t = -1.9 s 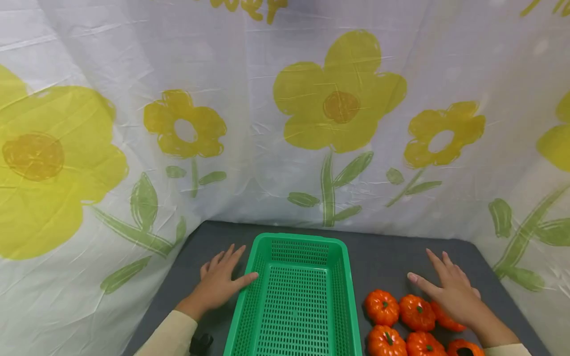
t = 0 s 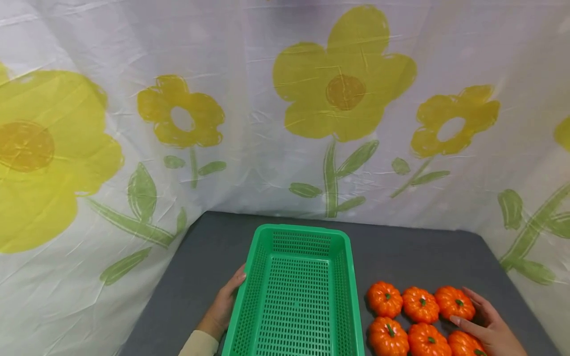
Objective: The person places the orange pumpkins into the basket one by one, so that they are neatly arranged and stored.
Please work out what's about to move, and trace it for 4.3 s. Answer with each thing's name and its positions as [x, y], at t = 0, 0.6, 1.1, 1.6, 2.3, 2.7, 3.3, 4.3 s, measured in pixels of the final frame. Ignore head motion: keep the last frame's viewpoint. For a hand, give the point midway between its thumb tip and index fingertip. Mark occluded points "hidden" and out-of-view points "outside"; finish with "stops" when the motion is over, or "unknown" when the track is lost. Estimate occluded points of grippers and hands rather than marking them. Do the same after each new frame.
small orange pumpkin: [454, 305] [454, 305] [454, 303] [454, 303] [456, 295] [452, 289] [436, 282] [397, 283]
right hand: [452, 298] [448, 298] [447, 297] [447, 298] [451, 287] [445, 279] [429, 275] [388, 278]

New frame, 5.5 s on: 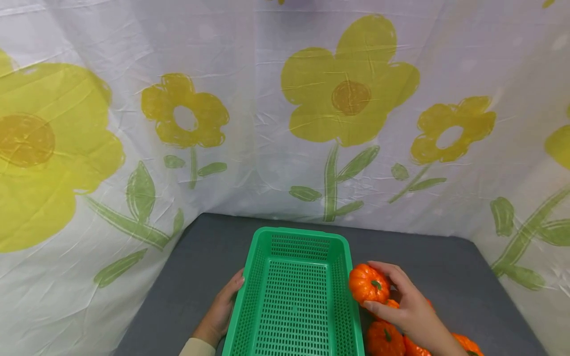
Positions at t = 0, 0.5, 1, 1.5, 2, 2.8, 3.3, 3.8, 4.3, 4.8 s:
small orange pumpkin: [369, 285] [356, 281] [348, 275] [337, 273] [326, 274] [311, 271] [297, 271] [285, 268] [273, 264] [268, 258]
right hand: [360, 280] [346, 276] [338, 270] [329, 269] [316, 268] [302, 265] [288, 266] [275, 263] [265, 258] [260, 252]

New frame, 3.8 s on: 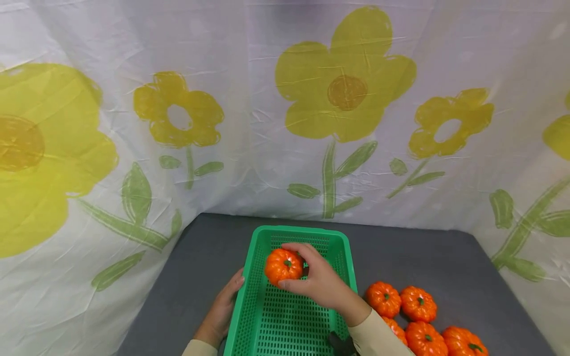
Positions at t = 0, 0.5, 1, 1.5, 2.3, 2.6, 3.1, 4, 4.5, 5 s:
small orange pumpkin: [284, 267] [272, 263] [267, 257] [273, 258] [274, 261] [275, 262] stops
right hand: [274, 262] [264, 257] [259, 251] [264, 254] [266, 258] [268, 259] [271, 255] [273, 241] stops

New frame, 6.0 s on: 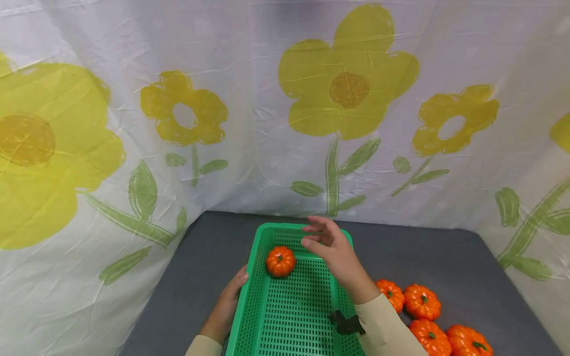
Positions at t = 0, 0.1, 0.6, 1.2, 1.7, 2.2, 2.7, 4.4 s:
right hand: [300, 228] [304, 227] [323, 226] [347, 232] [368, 237] [390, 246] [413, 258] unknown

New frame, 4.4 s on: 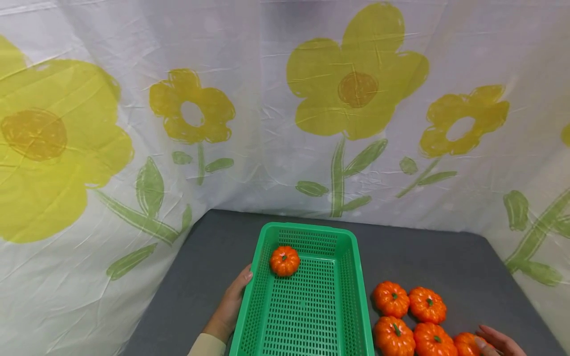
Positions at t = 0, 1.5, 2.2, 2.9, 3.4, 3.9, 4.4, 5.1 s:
small orange pumpkin: [474, 348] hidden [489, 334] [443, 294] [419, 284] [400, 280] [388, 275] [367, 268]

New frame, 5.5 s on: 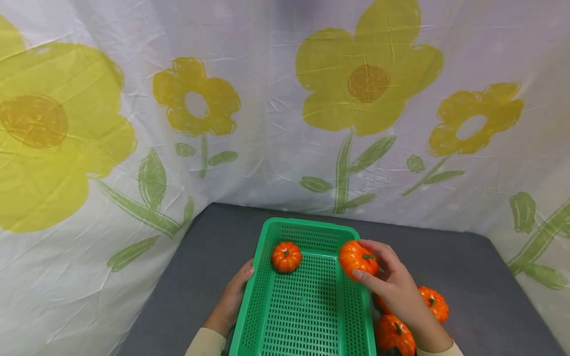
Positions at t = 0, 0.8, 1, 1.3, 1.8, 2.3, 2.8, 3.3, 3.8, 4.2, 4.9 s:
small orange pumpkin: [359, 261] [345, 256] [340, 253] [331, 249] [316, 247] [305, 243] [300, 246] [309, 246] [312, 249] [314, 252] [315, 257]
right hand: [351, 255] [336, 250] [331, 247] [323, 243] [307, 240] [297, 237] [291, 238] [298, 239] [303, 242] [305, 244] [307, 250]

